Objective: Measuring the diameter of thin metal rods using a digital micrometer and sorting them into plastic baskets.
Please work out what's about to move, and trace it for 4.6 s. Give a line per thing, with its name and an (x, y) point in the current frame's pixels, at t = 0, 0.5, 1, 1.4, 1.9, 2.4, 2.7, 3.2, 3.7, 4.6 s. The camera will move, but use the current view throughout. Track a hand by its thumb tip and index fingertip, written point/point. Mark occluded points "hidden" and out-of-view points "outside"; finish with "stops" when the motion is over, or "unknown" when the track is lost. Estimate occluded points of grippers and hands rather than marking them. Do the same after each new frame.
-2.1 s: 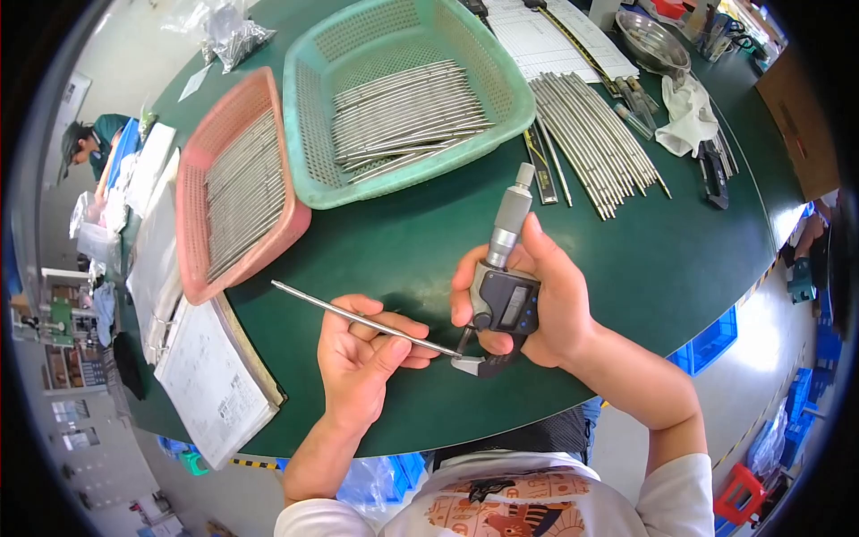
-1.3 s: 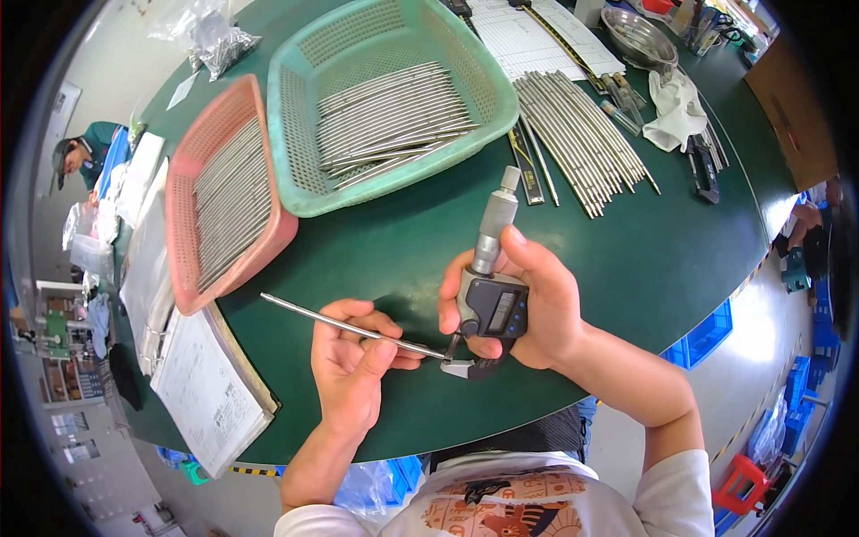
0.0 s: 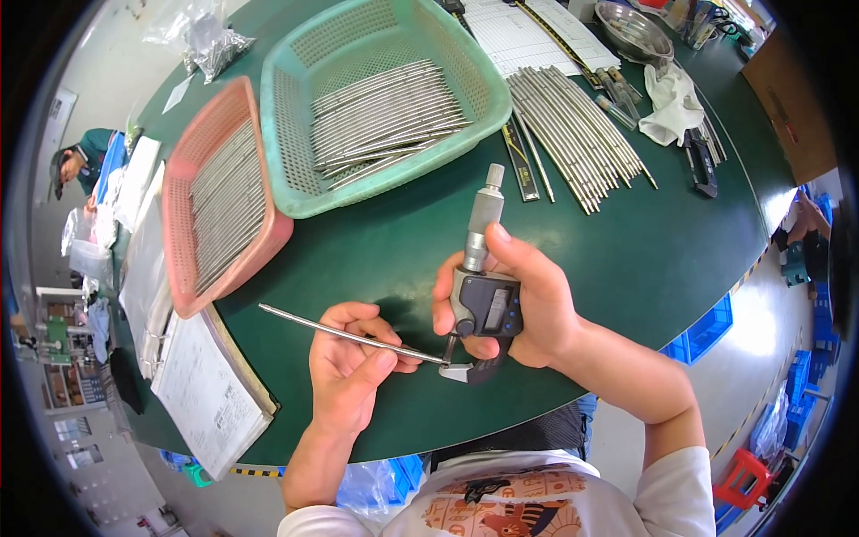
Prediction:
left hand: (390, 354)/(374, 309) (402, 349)/(388, 332) (405, 358)/(388, 331) (401, 352)/(391, 327) (395, 346)/(391, 327) (401, 354)/(396, 326) (399, 353)/(393, 327) (399, 348)/(396, 327) (404, 359)/(399, 327) (408, 362)/(400, 333)

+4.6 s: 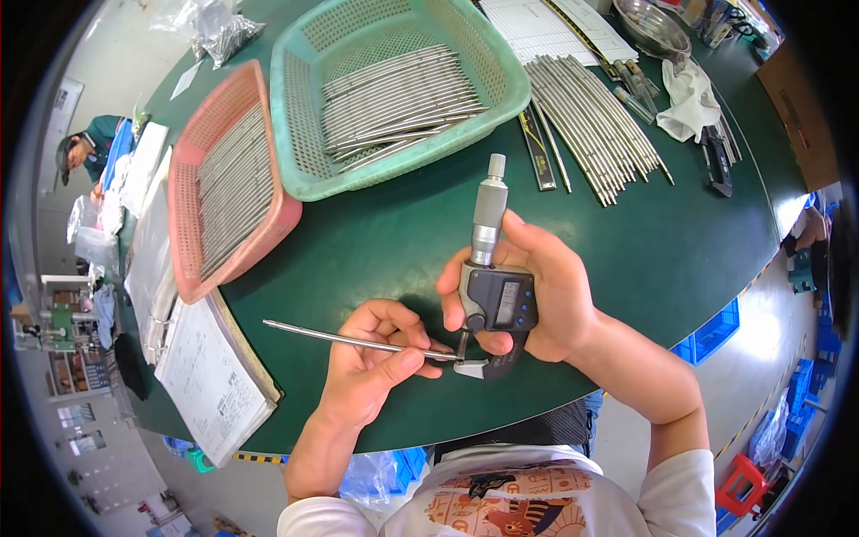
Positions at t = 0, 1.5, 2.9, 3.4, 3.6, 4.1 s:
left hand: (419, 353)/(412, 322) (421, 345)/(400, 330) (413, 337)/(405, 326) stops

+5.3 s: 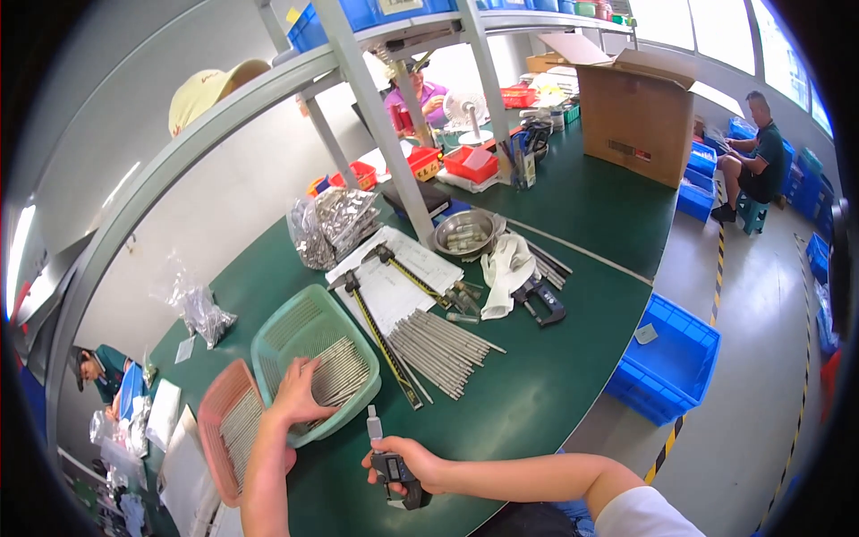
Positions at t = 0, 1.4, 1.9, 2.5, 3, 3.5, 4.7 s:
digital micrometer: (389, 465) (396, 460) (397, 461) (399, 459) (393, 459) (376, 424) (375, 449)
left hand: (335, 404)/(315, 362) (316, 391)/(305, 395) (319, 390)/(304, 396) (352, 428)/(334, 427) (232, 415)/(232, 425) (272, 401)/(270, 390) (225, 463)/(220, 453)
right hand: (374, 442)/(366, 465) (388, 437)/(375, 457) (391, 437)/(375, 457) (394, 437)/(376, 457) (380, 439)/(369, 458) (363, 442)/(360, 460) (364, 439)/(359, 459)

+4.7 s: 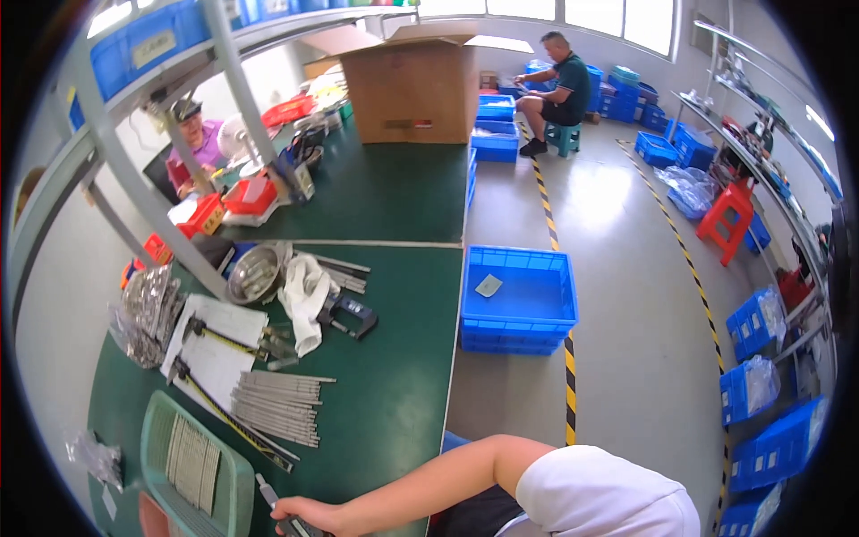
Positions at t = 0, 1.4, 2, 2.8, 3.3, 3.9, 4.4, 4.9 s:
digital micrometer: (286, 518) (305, 522) (302, 526) (303, 524) (301, 526) (300, 513) (302, 523) (302, 526)
right hand: (270, 514)/(281, 534) (277, 484)/(290, 532) (272, 485)/(290, 535) (273, 484)/(291, 534) (270, 488)/outside (273, 473)/(283, 519) (278, 483)/(286, 533) (277, 484)/(288, 535)

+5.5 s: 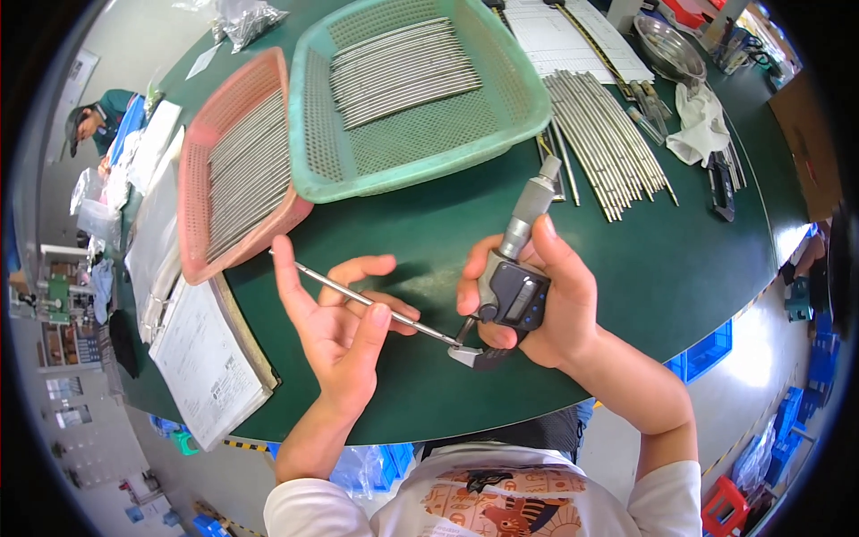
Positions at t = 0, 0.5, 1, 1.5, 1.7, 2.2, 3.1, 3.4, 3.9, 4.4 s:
left hand: (384, 306)/(283, 241) (383, 319)/(337, 248) (420, 327)/(402, 299) unknown

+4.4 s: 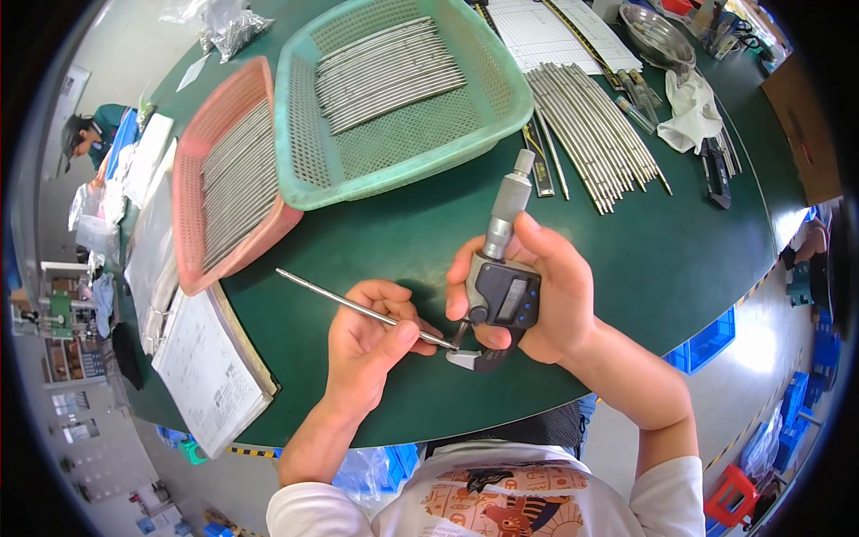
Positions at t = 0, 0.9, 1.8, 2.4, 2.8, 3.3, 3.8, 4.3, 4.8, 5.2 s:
digital micrometer: (501, 283) (501, 281) (499, 280) (499, 285) (491, 284) (494, 272) (491, 275) (512, 253) (506, 263) (504, 257)
left hand: (414, 325)/(403, 293) (415, 337)/(407, 289) (413, 336)/(405, 289) (417, 349)/(414, 292) (389, 331)/(406, 294) (353, 121)/(359, 118) (383, 120)/(382, 115) (389, 113)/(389, 103) (256, 202)/(257, 192) (250, 205)/(256, 186)
right hand: (528, 210)/(460, 277) (525, 206)/(459, 273) (518, 207)/(457, 273) (516, 209)/(457, 281) (520, 200)/(448, 278) (515, 205)/(452, 258) (516, 207)/(463, 256) (528, 191)/(482, 228) (521, 205)/(478, 237) (521, 202)/(473, 228)

